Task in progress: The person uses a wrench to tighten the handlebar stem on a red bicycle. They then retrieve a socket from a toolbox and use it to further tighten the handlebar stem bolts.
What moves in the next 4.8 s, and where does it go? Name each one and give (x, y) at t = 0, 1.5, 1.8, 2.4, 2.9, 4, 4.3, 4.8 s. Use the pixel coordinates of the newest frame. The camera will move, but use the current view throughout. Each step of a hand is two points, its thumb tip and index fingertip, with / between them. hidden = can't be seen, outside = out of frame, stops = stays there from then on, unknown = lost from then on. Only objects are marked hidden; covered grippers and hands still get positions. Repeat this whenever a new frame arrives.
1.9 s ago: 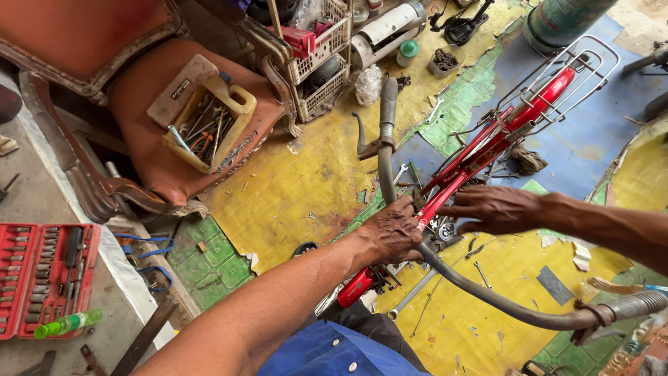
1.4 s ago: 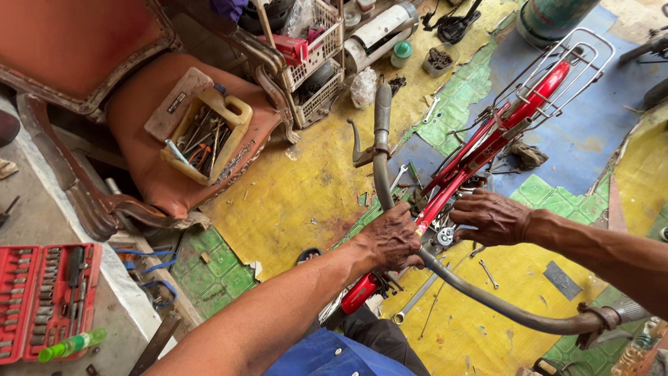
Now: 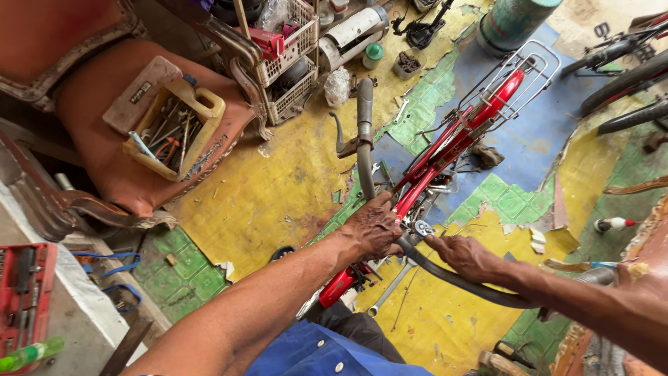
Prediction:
ratchet wrench with black handle: (443, 241) (437, 220) (440, 231) (439, 238) (433, 206) (442, 226) (443, 240) (441, 236)
right hand: (429, 237)/(449, 259) (428, 227)/(440, 222) (428, 232)/(444, 233) (433, 235)/(442, 245) (429, 218)/(427, 209) (433, 229)/(446, 234) (435, 236)/(445, 250) (433, 234)/(439, 241)

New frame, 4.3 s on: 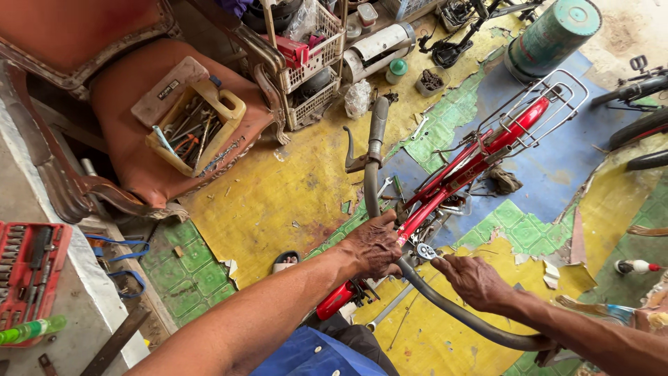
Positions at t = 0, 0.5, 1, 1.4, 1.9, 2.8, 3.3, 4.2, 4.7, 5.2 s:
ratchet wrench with black handle: (446, 264) (444, 260) (436, 228) (443, 245) (444, 261) (436, 228) (443, 248) (444, 248) (440, 243) (438, 228)
right hand: (437, 259)/(447, 275) (436, 258)/(442, 265) (431, 240)/(431, 230) (434, 247)/(448, 243) (436, 258)/(447, 270) (431, 240)/(436, 228) (434, 250)/(446, 246) (424, 263)/(427, 247) (423, 254)/(413, 252) (420, 243)/(427, 244)

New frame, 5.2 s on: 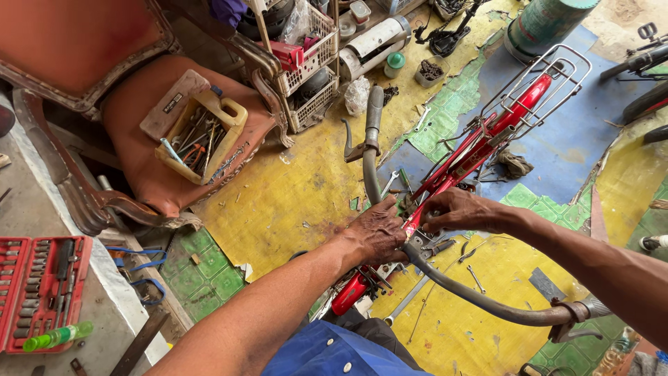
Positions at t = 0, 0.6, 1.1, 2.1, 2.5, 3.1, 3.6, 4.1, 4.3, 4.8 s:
ratchet wrench with black handle: (443, 213) (517, 266) (520, 280) (520, 282) (520, 280) (463, 229) (375, 175) (271, 183) (242, 185) (129, 200)
small metal socket bit: hidden hidden hidden hidden hidden hidden (336, 172) (233, 188) (205, 193) (101, 218)
left hand: (404, 262)/(380, 242) (372, 210)/(366, 209) (374, 209)/(372, 206) (378, 205)/(376, 201) (379, 206)/(377, 202) (421, 199)/(423, 188) (338, 173)/(348, 175) (233, 190)/(245, 188) (206, 194)/(218, 192) (108, 219)/(122, 218)
right hand: (426, 229)/(433, 230) (457, 301)/(473, 280) (456, 305)/(476, 293) (457, 298)/(466, 278) (460, 295)/(469, 276) (423, 225)/(427, 201) (344, 181)/(354, 156) (240, 199)/(248, 177) (210, 203)/(218, 182) (97, 224)/(110, 207)

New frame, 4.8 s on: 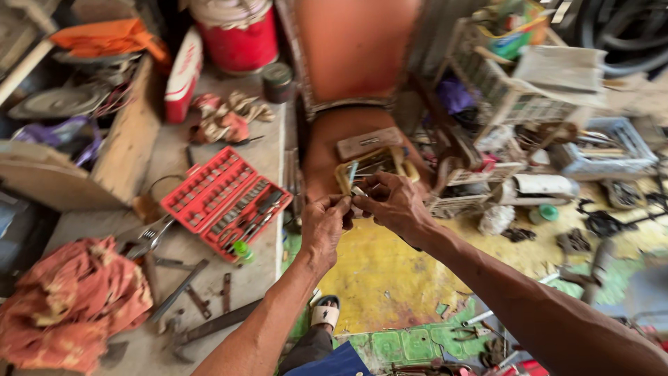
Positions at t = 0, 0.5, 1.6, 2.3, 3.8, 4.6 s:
ratchet wrench with black handle: (382, 198) (295, 191) (261, 210) (264, 213) (255, 208) (255, 208)
small metal socket bit: (350, 196) (268, 199) (217, 234) (215, 235) (204, 224) hidden
left hand: (349, 199)/(354, 204) (273, 203)/(275, 207) (225, 228)/(222, 235) (222, 231)/(220, 238) (209, 223)/(203, 225) (196, 202)/(180, 193)
right hand: (355, 201)/(362, 194) (280, 203)/(282, 190) (254, 230)/(240, 230) (265, 222)/(243, 224) (277, 211)/(272, 206) (276, 215)/(273, 212)

